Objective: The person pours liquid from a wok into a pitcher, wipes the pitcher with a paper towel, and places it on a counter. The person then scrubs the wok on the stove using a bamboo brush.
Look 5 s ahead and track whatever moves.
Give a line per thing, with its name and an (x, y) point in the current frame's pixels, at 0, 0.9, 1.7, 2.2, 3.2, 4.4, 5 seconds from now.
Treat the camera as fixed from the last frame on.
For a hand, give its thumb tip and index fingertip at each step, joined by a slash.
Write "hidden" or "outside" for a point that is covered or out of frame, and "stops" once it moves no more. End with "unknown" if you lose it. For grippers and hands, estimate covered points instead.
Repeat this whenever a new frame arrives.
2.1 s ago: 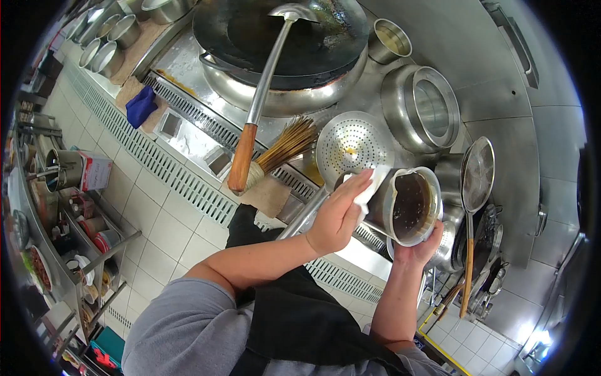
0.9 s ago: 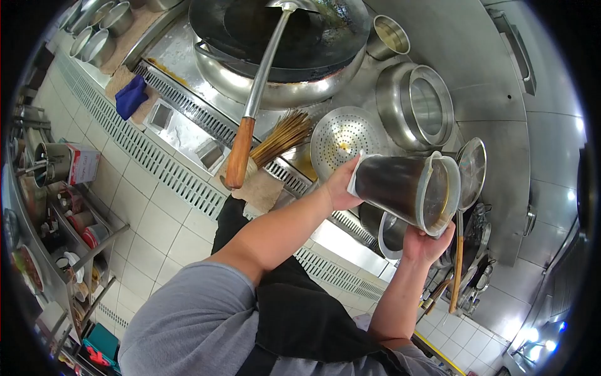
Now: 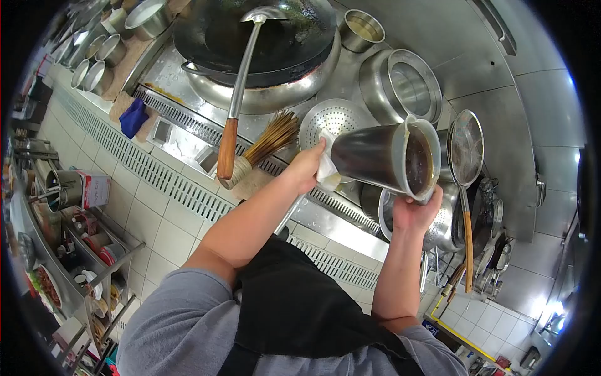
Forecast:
plastic pitcher of dark liquid: (385, 158) (372, 140) (366, 140) (380, 152) (374, 145) (371, 150) (383, 155)
white paper towel: (327, 164) (279, 193) (287, 193) (337, 200) (392, 155) (390, 236) (370, 245)
left hand: (322, 138)/(337, 147) (268, 178)/(275, 186) (280, 177)/(283, 177) (327, 202)/(328, 194) (365, 178)/(362, 170) (338, 143)/(338, 160) (370, 154)/(358, 188)
right hand: (433, 180)/(427, 171) (396, 157)/(390, 154) (389, 159)/(373, 156) (351, 214)/(347, 206) (384, 174)/(386, 158) (394, 248)/(394, 235) (381, 246)/(379, 235)

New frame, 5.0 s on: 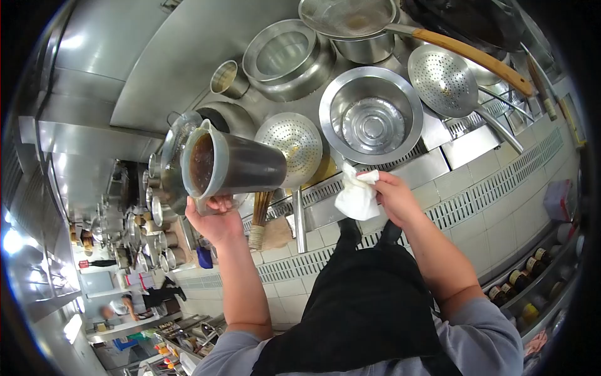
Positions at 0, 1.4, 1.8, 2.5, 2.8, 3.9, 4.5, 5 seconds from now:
plastic pitcher of dark liquid: (230, 164) outside outside outside outside outside outside outside
white paper towel: (357, 194) (360, 368) outside outside outside outside outside outside
left hand: (186, 200)/(211, 209) outside outside outside outside outside outside outside
right hand: (370, 182)/(358, 176) (366, 373)/(370, 370) outside outside outside outside outside outside

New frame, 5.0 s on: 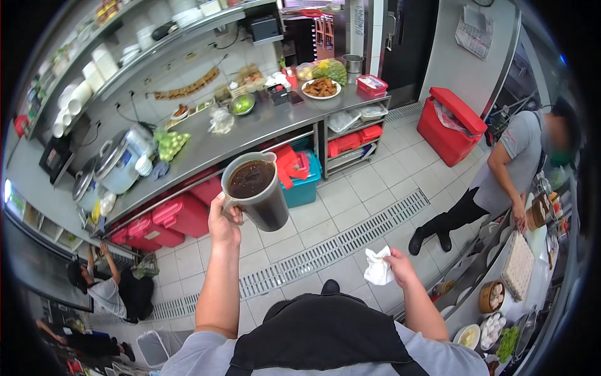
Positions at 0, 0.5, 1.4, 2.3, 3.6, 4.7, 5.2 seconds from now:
plastic pitcher of dark liquid: (255, 190) (302, 68) (330, 33) (335, 42) (324, 33) hidden hidden
white paper towel: (378, 266) (399, 174) (416, 147) (426, 138) hidden (211, 289) (151, 352)
left hand: (220, 193)/(231, 202) (274, 79)/(281, 86) (314, 37)/(318, 39) (322, 48)/(326, 50) (317, 71)/(316, 74) (269, 322)/(272, 325) (362, 289)/(368, 287)
right hand: (384, 256)/(381, 253) (403, 171)/(401, 168) (417, 142)/(416, 145) (428, 133)/(426, 135) (386, 109)/(386, 110) (205, 285)/(204, 287) (151, 345)/(158, 342)

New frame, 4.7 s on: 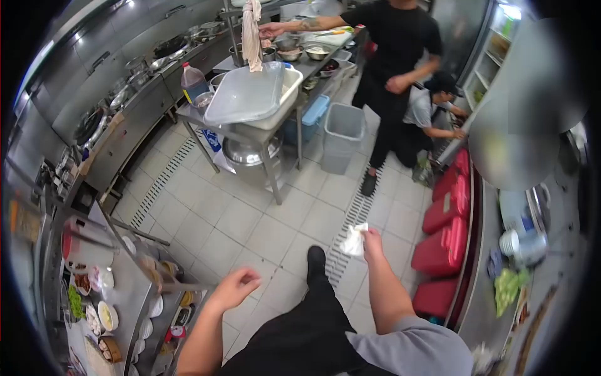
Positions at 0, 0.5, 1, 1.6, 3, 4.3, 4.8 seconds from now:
white paper towel: (354, 241) (342, 115) hidden hidden hidden hidden hidden
steel ladle with wooden handle: hidden hidden hidden hidden (70, 110) (85, 109) (86, 98)
left hand: (257, 287)/(255, 283) (222, 342)/(219, 344) (214, 269)/(210, 277) (195, 137)/(197, 142) (131, 163)/(137, 169) (107, 173)/(108, 180) (85, 129)/(85, 130)
right hand: (363, 237)/(362, 233) (349, 121)/(349, 131) (266, 116)/(266, 117) (275, 27)/(277, 26) (182, 24)/(183, 18) (94, 109)/(92, 107) (98, 100)/(100, 98)

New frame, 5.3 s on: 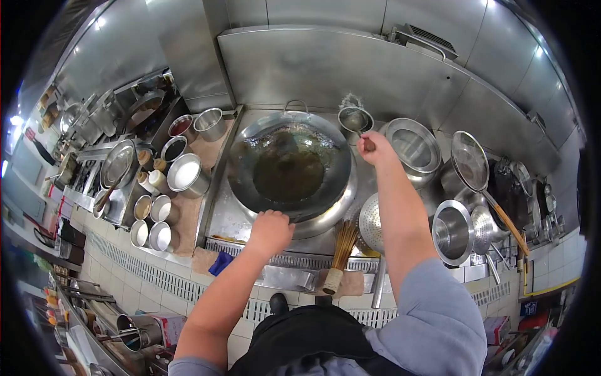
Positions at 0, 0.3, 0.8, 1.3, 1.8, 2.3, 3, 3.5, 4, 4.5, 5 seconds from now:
steel ladle with wooden handle: (360, 133) (415, 140) (428, 170) (416, 163) (379, 184) (475, 103) (456, 171) (465, 192) (485, 204) (473, 178) (464, 185)
perforated steel skimmer: (374, 227) (374, 227) (374, 227) (374, 227) (374, 227) (374, 227) (374, 227) (394, 215) (394, 206) (385, 208) (397, 207)
left hand: (293, 226)/(284, 224) (297, 226)/(285, 229) (298, 228)/(288, 224) (301, 306)/(297, 304) (321, 305)/(318, 293) (281, 312)/(276, 306) (347, 302)/(343, 304) (408, 259)/(410, 262) (411, 251)/(411, 253) (403, 271)/(398, 268) (410, 259)/(409, 256)
right hand: (363, 142)/(360, 143) (416, 165)/(415, 167) (437, 166)/(437, 170) (444, 185)/(427, 184) (405, 220)/(403, 221) (470, 119)/(471, 123) (448, 187)/(449, 189) (471, 197)/(469, 199) (496, 225)/(491, 223) (468, 200)/(468, 202) (470, 195)/(469, 197)

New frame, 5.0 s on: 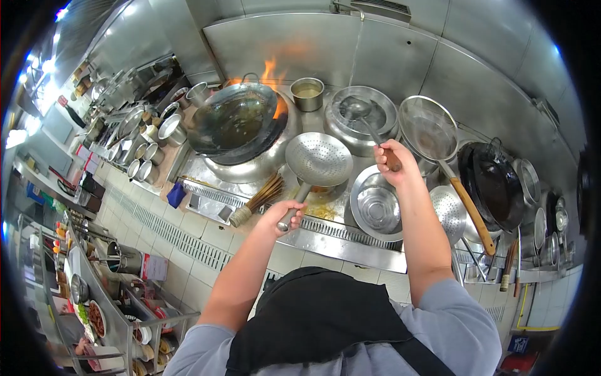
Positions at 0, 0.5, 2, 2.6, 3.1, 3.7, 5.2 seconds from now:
steel ladle with wooden handle: (373, 133) (362, 157) (373, 117) (344, 112) (224, 123) (157, 149) (295, 215)
perforated steel skimmer: (317, 162) (318, 152) (311, 180) stops
left hand: (299, 205)/(304, 204) (300, 194)/(307, 194) (253, 270)/(252, 263) (209, 240)/(223, 249) (184, 212)/(190, 212) (176, 229)/(182, 229) (167, 178)/(172, 176)
right hand: (383, 145)/(382, 147) (388, 180)/(384, 183) (376, 135)/(379, 142) (362, 112)/(357, 117) (239, 132)/(233, 136) (173, 154)/(164, 158) (282, 265)/(284, 271)

